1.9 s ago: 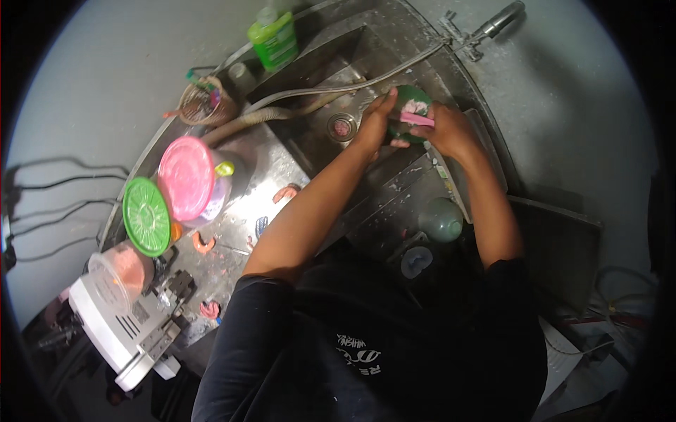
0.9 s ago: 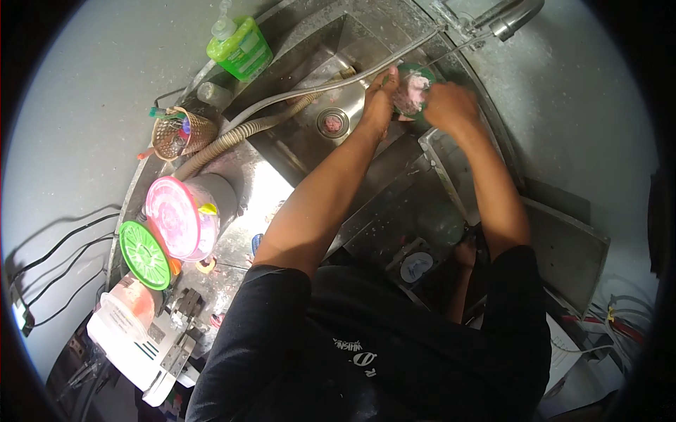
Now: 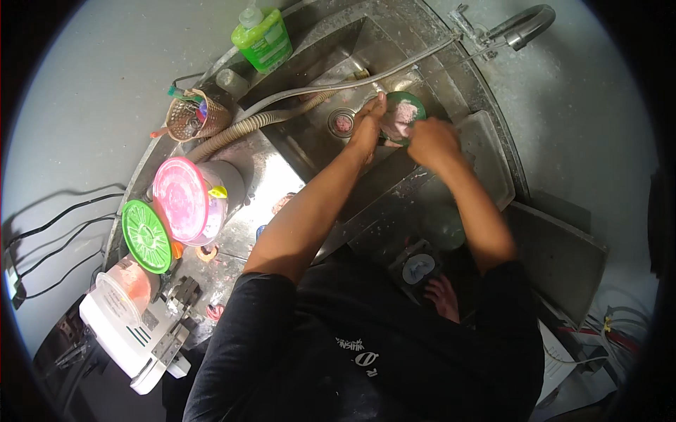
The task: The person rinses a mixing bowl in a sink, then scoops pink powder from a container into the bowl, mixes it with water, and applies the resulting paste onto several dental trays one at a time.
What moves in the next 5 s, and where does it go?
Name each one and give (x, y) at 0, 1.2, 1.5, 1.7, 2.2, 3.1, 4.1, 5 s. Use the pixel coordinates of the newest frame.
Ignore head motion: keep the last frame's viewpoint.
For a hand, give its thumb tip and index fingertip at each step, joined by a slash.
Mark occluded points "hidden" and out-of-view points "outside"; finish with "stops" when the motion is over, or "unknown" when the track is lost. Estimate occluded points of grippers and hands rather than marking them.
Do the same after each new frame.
green rubber mixing bowl: (402, 117) (410, 116) (418, 112) (415, 108) (413, 122) (348, 140) (318, 174) (317, 179)
pink mixing spatula: hidden hidden hidden hidden (418, 121) hidden hidden (338, 165)
left hand: (384, 93)/(389, 94) (391, 92)/(395, 96) (403, 83)/(407, 87) (393, 88)/(400, 90) (392, 94)/(395, 94) (334, 118)/(337, 106) (293, 145)/(301, 136) (308, 164)/(305, 148)
right hand: (415, 133)/(418, 133) (406, 132)/(416, 136) (422, 112)/(431, 116) (412, 122)/(420, 124) (413, 123)/(422, 128) (363, 140)/(367, 135) (325, 165)/(344, 161) (328, 168)/(347, 169)

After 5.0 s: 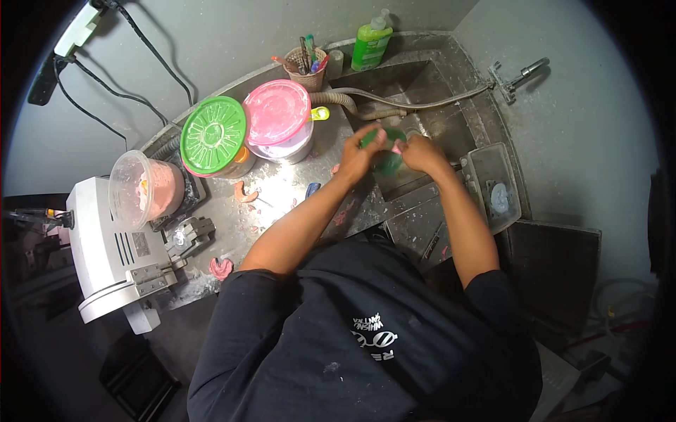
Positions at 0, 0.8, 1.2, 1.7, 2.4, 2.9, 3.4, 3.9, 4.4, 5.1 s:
green rubber mixing bowl: (384, 149) (388, 147) (383, 134) (388, 133) (377, 123) (382, 139) (376, 117) (386, 127) (384, 138) (379, 126)
pink mixing spatula: (397, 149) (392, 158) (389, 163) (394, 138) (388, 142) (387, 145) (387, 148) (387, 151) (394, 142) (388, 141)
left hand: (385, 131)/(380, 125) (386, 129)/(382, 125) (383, 129)/(370, 117) (389, 117)/(387, 107) (389, 120)/(383, 112) (369, 109)/(372, 106) (368, 106)/(369, 100) (384, 114)/(375, 105) (385, 121)/(380, 115) (375, 112)/(374, 109)
right hand: (391, 147)/(401, 157) (392, 145)/(402, 158) (389, 146)/(394, 157) (400, 140)/(404, 140) (395, 140)/(399, 157) (388, 141)/(393, 153) (389, 133)/(396, 147) (384, 138)/(395, 151) (389, 140)/(396, 153) (390, 133)/(395, 144)

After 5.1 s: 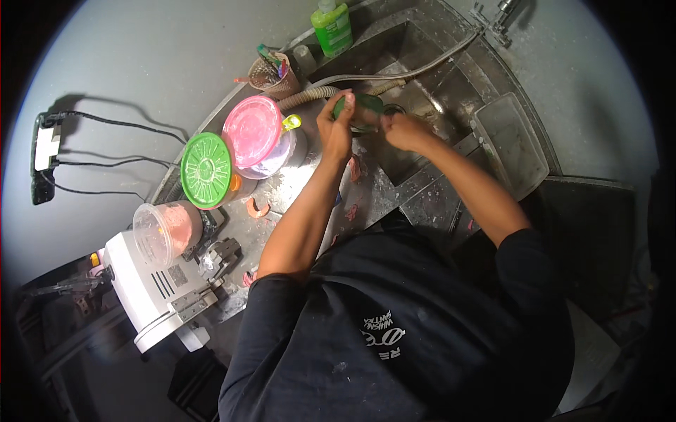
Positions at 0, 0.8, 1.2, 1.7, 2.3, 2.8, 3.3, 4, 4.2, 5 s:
green rubber mixing bowl: (362, 112) (366, 109) (372, 112) (361, 116) (351, 102) (377, 118) (365, 106) (377, 112) (354, 114) (325, 133)
pink mixing spatula: (382, 122) (379, 121) (379, 146) (376, 146) (392, 159) (389, 125) (371, 146) (375, 146) (384, 141) (394, 151)
left hand: (351, 100)/(354, 95) (364, 101)/(356, 85) (368, 107)/(358, 88) (346, 105)/(344, 92) (339, 97)/(330, 82) (352, 123)/(355, 93) (341, 99)/(344, 82) (313, 109)/(354, 87) (308, 108)/(339, 97) (326, 165)/(330, 178)
right hand: (381, 114)/(391, 123) (386, 110)/(396, 113) (378, 138)/(376, 150) (398, 177)/(385, 145) (400, 153)/(388, 168) (393, 151)/(384, 130) (392, 175)/(378, 137) (384, 143)/(379, 160) (401, 141)/(393, 161) (413, 146)/(408, 170)

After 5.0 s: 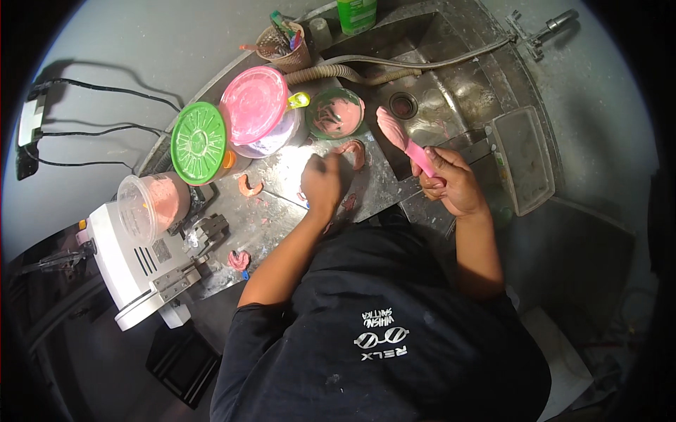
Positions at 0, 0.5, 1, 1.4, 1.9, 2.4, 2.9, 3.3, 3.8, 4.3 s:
pink mixing spatula: (412, 150) (393, 149) (355, 162) (339, 167) (331, 119) stops
peach U-shaped dental impression tray: (357, 153) (349, 157) (334, 178) (313, 183) (282, 177) (304, 167) (360, 213) (356, 223) (360, 238) (355, 248)
left hand: (329, 148)/(331, 162) (338, 172)/(338, 161) (317, 177)/(315, 162) (297, 184)/(293, 163) (256, 174)/(257, 153) (269, 159)/(275, 135) (327, 188)/(332, 155) (335, 201)/(341, 170) (344, 201)/(352, 179) (344, 208)/(357, 188)
right hand: (430, 146)/(420, 170) (421, 144)/(409, 166) (385, 163)/(378, 151) (384, 158)/(381, 142) (469, 47)/(461, 44) (469, 117)/(480, 104) (417, 245)/(396, 188) (425, 243)/(397, 202) (431, 254)/(400, 229) (431, 257)/(400, 229)

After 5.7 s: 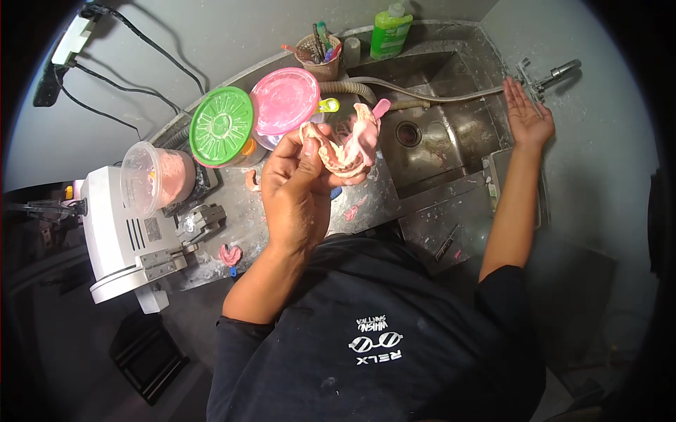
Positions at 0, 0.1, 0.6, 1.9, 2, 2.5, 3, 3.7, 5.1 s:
peach U-shaped dental impression tray: (346, 150) (346, 146) (373, 158) (386, 186) (385, 190) (386, 216) (378, 191) (332, 142) (364, 183)
left hand: (312, 142)/(323, 124) (312, 138)/(323, 122) (334, 134)/(353, 128) (366, 168)/(370, 150) (369, 172)/(373, 153) (377, 195)/(381, 175) (355, 162)/(363, 155) (320, 149)/(317, 147) (366, 190)/(357, 190)
right hand: (536, 98)/(518, 80) (533, 102)/(512, 84) (416, 200)/(404, 147) (430, 216)/(403, 170) (431, 220)/(404, 183) (439, 238)/(405, 211) (436, 182)/(382, 150) (381, 167)/(363, 147) (368, 97)/(375, 89)

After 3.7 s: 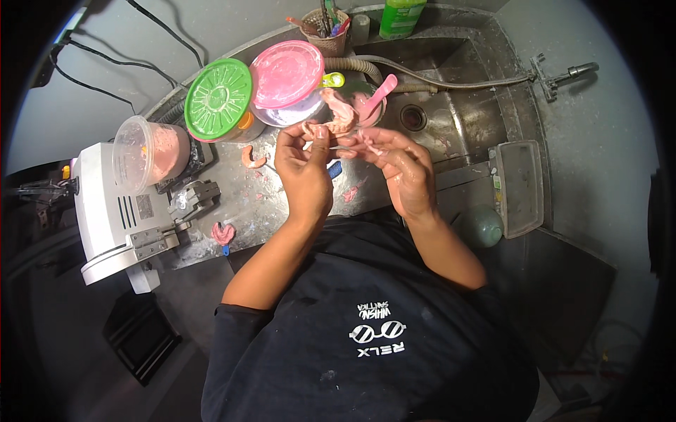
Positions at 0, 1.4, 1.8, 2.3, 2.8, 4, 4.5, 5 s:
green rubber mixing bowl: (361, 104) (361, 104) (368, 112) (401, 84) (451, 54) (462, 63) (403, 106) (372, 121)
pink mixing spatula: (376, 98) (376, 98) (383, 113) (415, 90) (479, 43) (446, 82) (388, 139) (393, 137)
peach U-shaped dental impression tray: (335, 117) (365, 163) stops
left hand: (322, 124)/(319, 122) (367, 171)/(357, 171) (357, 107)/(350, 105) (404, 63)/(395, 55) (464, 46)/(440, 25) (457, 59)/(445, 28) (378, 84)/(390, 78) (335, 120)/(340, 127)
right hand: (386, 147)/(368, 124) (375, 74)/(383, 67) (390, 105)/(399, 99) (435, 74)/(442, 73) (484, 66)/(481, 65) (464, 84)/(471, 89) (395, 131)/(392, 158) (403, 137)/(405, 163)

